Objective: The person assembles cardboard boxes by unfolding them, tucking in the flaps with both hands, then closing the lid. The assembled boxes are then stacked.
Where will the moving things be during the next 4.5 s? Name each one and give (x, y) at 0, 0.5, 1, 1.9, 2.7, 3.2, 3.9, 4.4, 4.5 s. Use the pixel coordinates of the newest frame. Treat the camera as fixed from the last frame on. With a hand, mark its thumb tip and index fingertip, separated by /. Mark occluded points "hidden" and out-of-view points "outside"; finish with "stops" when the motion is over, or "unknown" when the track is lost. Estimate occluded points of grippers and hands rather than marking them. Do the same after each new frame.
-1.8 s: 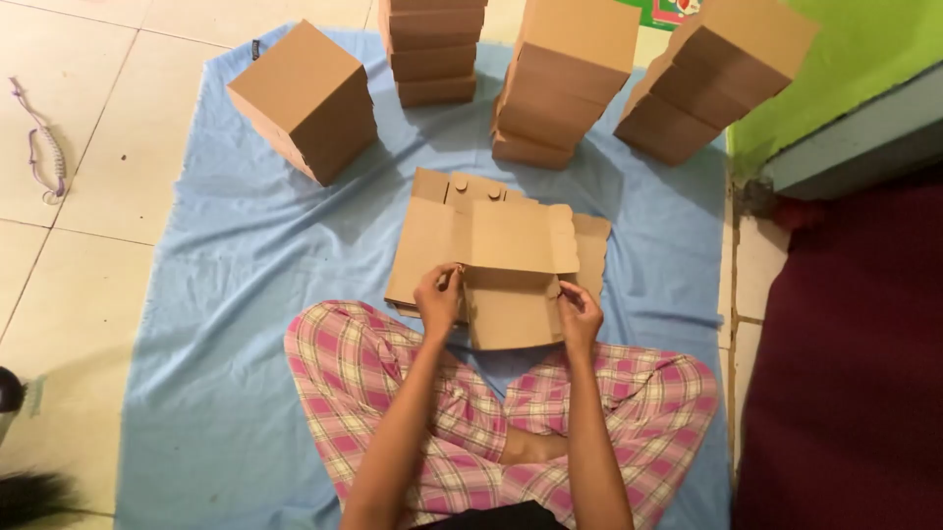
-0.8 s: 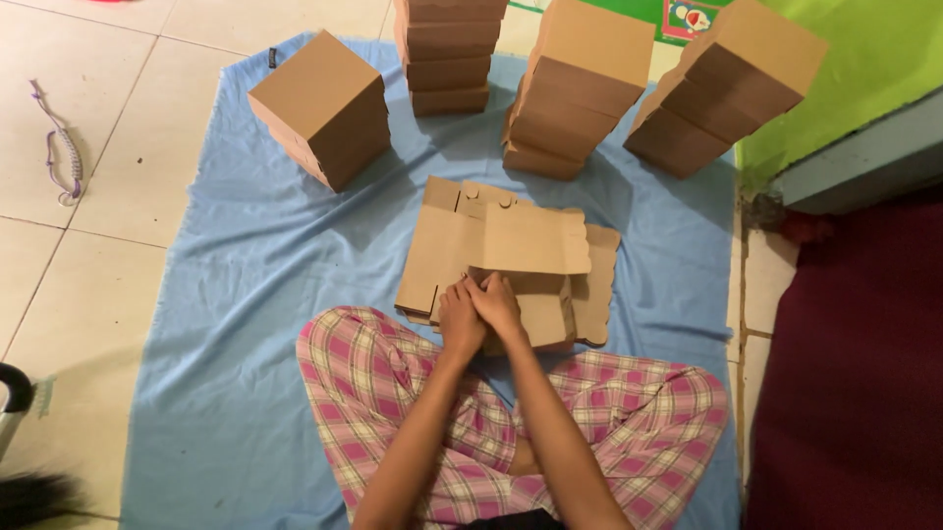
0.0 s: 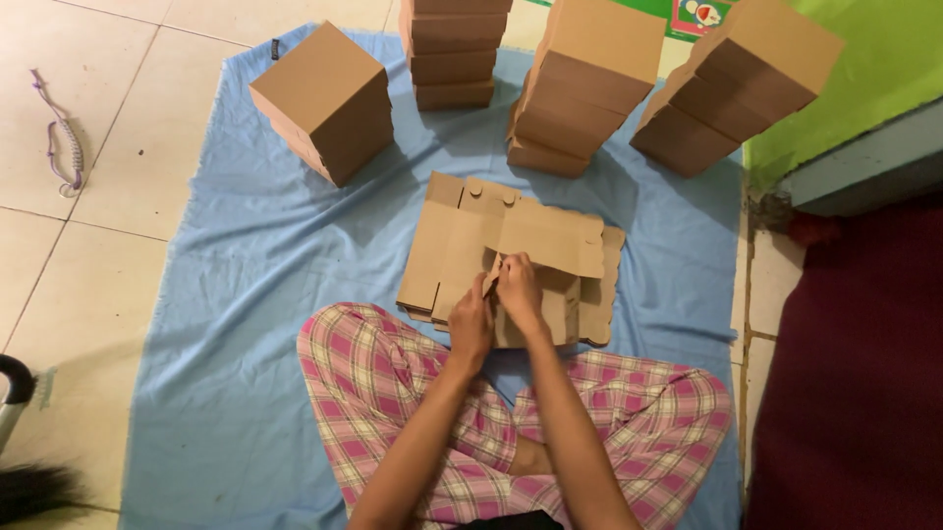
brown cardboard box with scalloped lid: (542, 271) (549, 269) (555, 269) (531, 278) (532, 282) stops
left hand: (485, 300)/(485, 273) (488, 300)/(486, 301) (485, 299)/(485, 297) (466, 289)/(467, 291) (466, 289)/(466, 289) (475, 294)/(476, 291) (497, 297)/(478, 293) (490, 294)/(482, 292) (488, 294)/(483, 292)
right hand: (506, 266)/(503, 273) (515, 256)/(512, 261) (517, 248)/(515, 255) (491, 291)/(488, 290) (490, 300)/(488, 294) (487, 303)/(493, 289) (500, 299)/(497, 291) (512, 301)/(504, 297) (529, 307)/(521, 301)

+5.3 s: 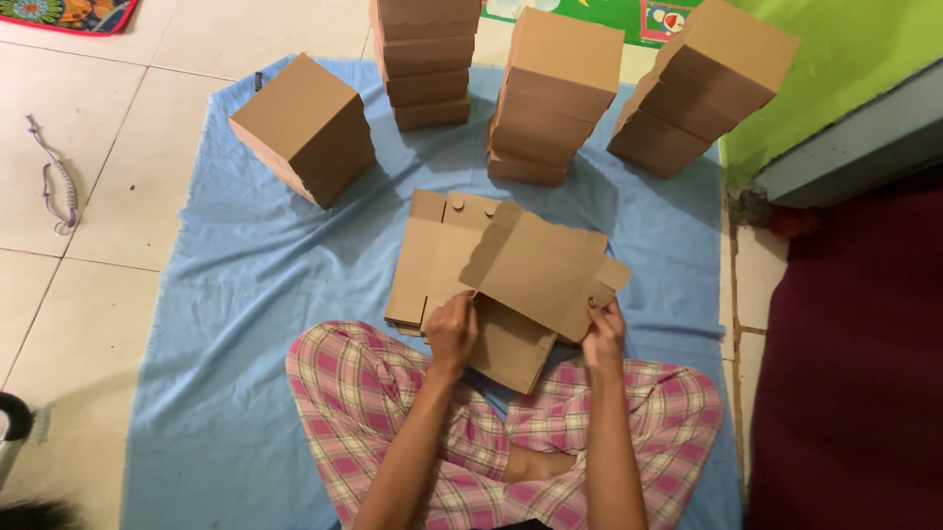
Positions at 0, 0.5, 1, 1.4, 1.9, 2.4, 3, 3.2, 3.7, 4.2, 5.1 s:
brown cardboard box with scalloped lid: (528, 302) (496, 317) (471, 313) (470, 307) (472, 307) (473, 307) (475, 304) (475, 305) (477, 306) (478, 307) (518, 306)
left hand: (469, 301)/(471, 298) (453, 302)/(449, 306) (532, 344)/(520, 342) (500, 348)/(502, 329) (511, 346)/(518, 326) (517, 339)/(526, 334) (516, 337)/(530, 330) (517, 336)/(531, 331) (521, 337)/(530, 330) (529, 339)/(535, 331) (464, 283)/(468, 270)
right hand: (591, 302)/(598, 291) (557, 324)/(538, 312) (528, 322)/(518, 313) (534, 330)/(533, 321) (531, 334)/(531, 330) (534, 329)/(534, 327) (537, 335)/(537, 333) (534, 338)/(540, 338) (533, 338)/(537, 339) (534, 336)/(542, 334) (565, 289)/(572, 267)

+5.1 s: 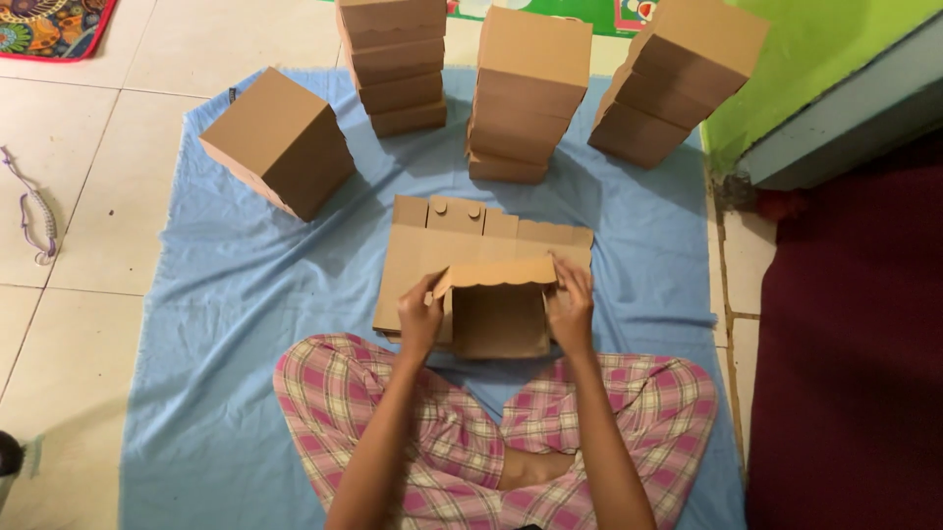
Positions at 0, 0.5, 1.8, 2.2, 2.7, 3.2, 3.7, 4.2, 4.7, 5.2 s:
brown cardboard box with scalloped lid: (500, 305) (504, 295) (513, 288) (516, 295) (514, 295) (514, 293) (507, 284) (514, 288) (491, 306) (489, 297)
left hand: (443, 286)/(445, 272) (441, 287)/(454, 275) (454, 290)/(452, 290) (460, 295)/(456, 295) (459, 293)/(454, 293) (464, 301)/(456, 299) (471, 307)/(460, 301) (478, 309)/(452, 288) (446, 298)/(436, 290) (429, 296)/(445, 285)
right hand: (546, 284)/(551, 262) (449, 297)/(458, 298) (478, 299)/(477, 299) (474, 303)/(473, 301) (473, 306)/(468, 300) (472, 304)/(471, 302) (483, 302)/(482, 297) (478, 304)/(494, 274) (532, 309)/(564, 284) (541, 298)/(537, 263)

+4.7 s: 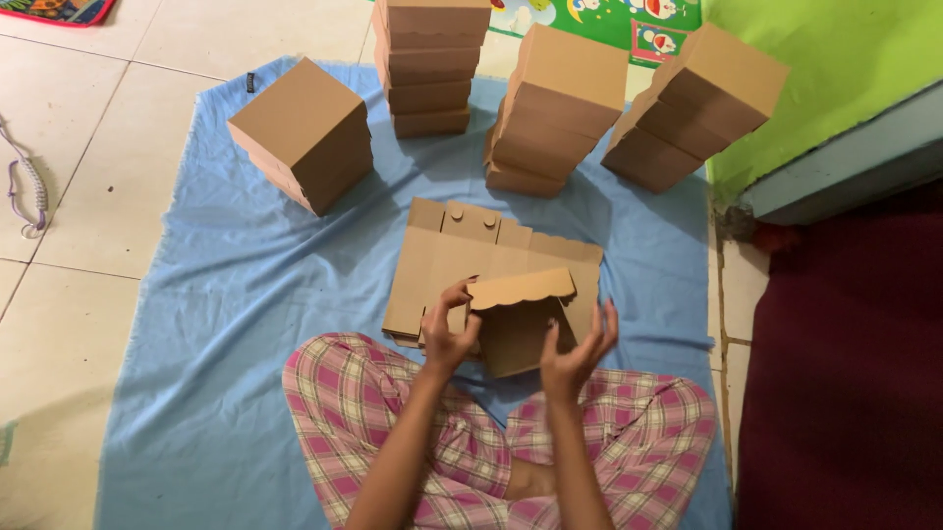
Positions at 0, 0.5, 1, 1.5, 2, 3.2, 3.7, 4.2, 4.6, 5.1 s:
brown cardboard box with scalloped lid: (520, 318) (518, 310) (518, 329) (505, 328) (500, 327) (499, 312) (497, 322) (496, 324) (496, 325) (502, 309)
left hand: (475, 307)/(469, 298) (461, 303)/(480, 294) (475, 338)/(501, 326) (479, 329)/(462, 303) (466, 321)/(442, 318) (461, 307)/(438, 297) (463, 320)/(438, 309) (465, 324)/(440, 307) (470, 327)/(442, 309) (475, 319)/(438, 297)
right hand: (555, 324)/(591, 302) (565, 314)/(566, 280) (572, 371)/(549, 323) (544, 344)/(560, 324) (554, 332)/(558, 332) (542, 318)/(551, 317) (536, 325)/(542, 324) (536, 334)/(544, 331) (538, 338)/(547, 331) (541, 328)/(549, 321)

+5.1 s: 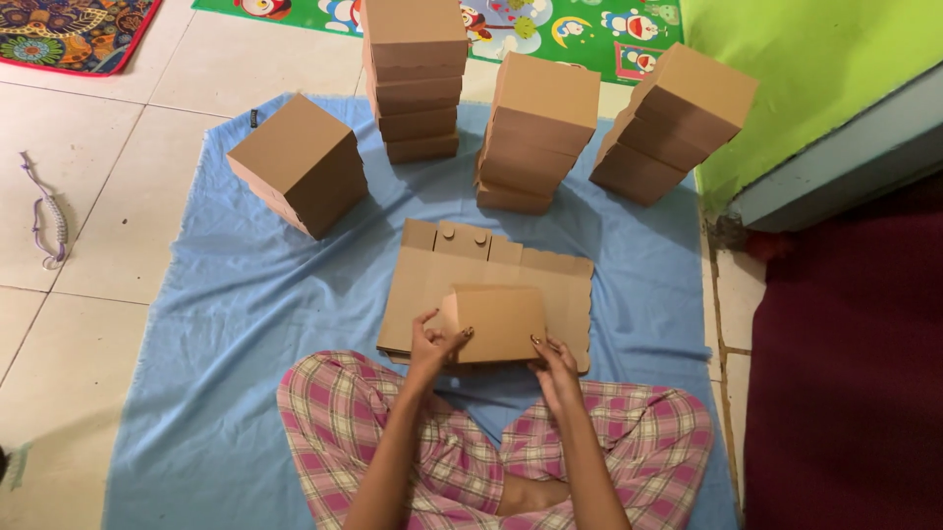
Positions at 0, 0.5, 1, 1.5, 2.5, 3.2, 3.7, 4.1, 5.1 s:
brown cardboard box with scalloped lid: (497, 324) (492, 325) (494, 326) (502, 319) (531, 300) (594, 289) (774, 126) (747, 76) (737, 76)
left hand: (470, 335)/(435, 314) (460, 327)/(436, 325) (466, 333)/(447, 323) (477, 332)/(458, 299) (452, 341)/(413, 310) (453, 349)/(405, 318) stops
right hand: (536, 342)/(545, 335) (531, 335)/(543, 332) (531, 339)/(549, 326) (543, 338)/(543, 319) (576, 335)/(561, 327) (632, 335)/(625, 325) (818, 169)/(830, 157) (813, 75)/(811, 78) (853, 94)/(834, 108)

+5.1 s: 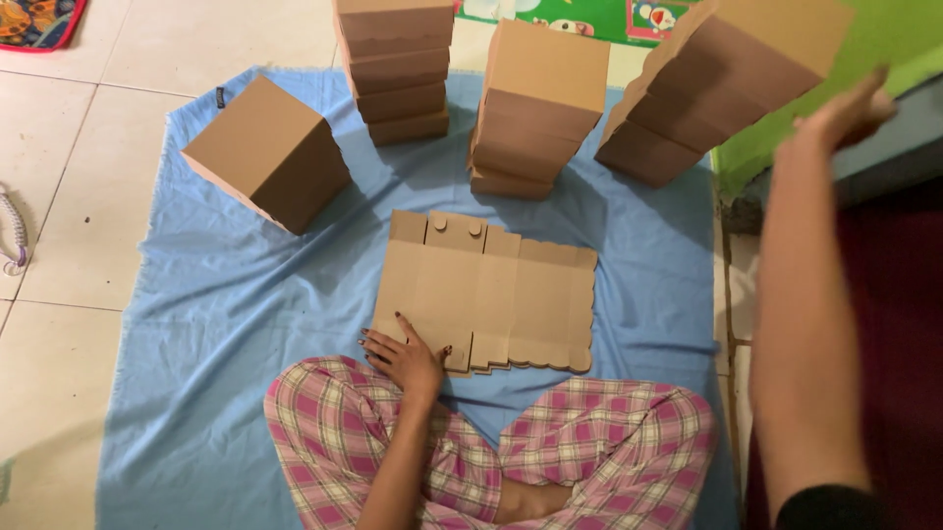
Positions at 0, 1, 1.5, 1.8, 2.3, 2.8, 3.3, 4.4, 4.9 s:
flat die-cut cardboard box blank: (485, 294) (472, 326) (471, 335) (477, 327) (476, 323) (478, 315) (480, 317) (483, 302) (485, 307)
left hand: (444, 346)/(396, 315) (383, 326)/(376, 318) (414, 325)/(408, 325) (435, 330)/(413, 317) (423, 333)/(408, 333) (422, 329)/(404, 317) (423, 339)/(408, 323) (426, 330)/(403, 328) (417, 324)/(410, 319)
right hand: (892, 67)/(866, 82) (567, 346)/(583, 348) (577, 347)/(581, 342) (585, 334)/(589, 333) (592, 332)/(590, 328) (596, 337)/(586, 332) (583, 338)/(588, 326) (574, 354)/(593, 330) (579, 358)/(601, 335)

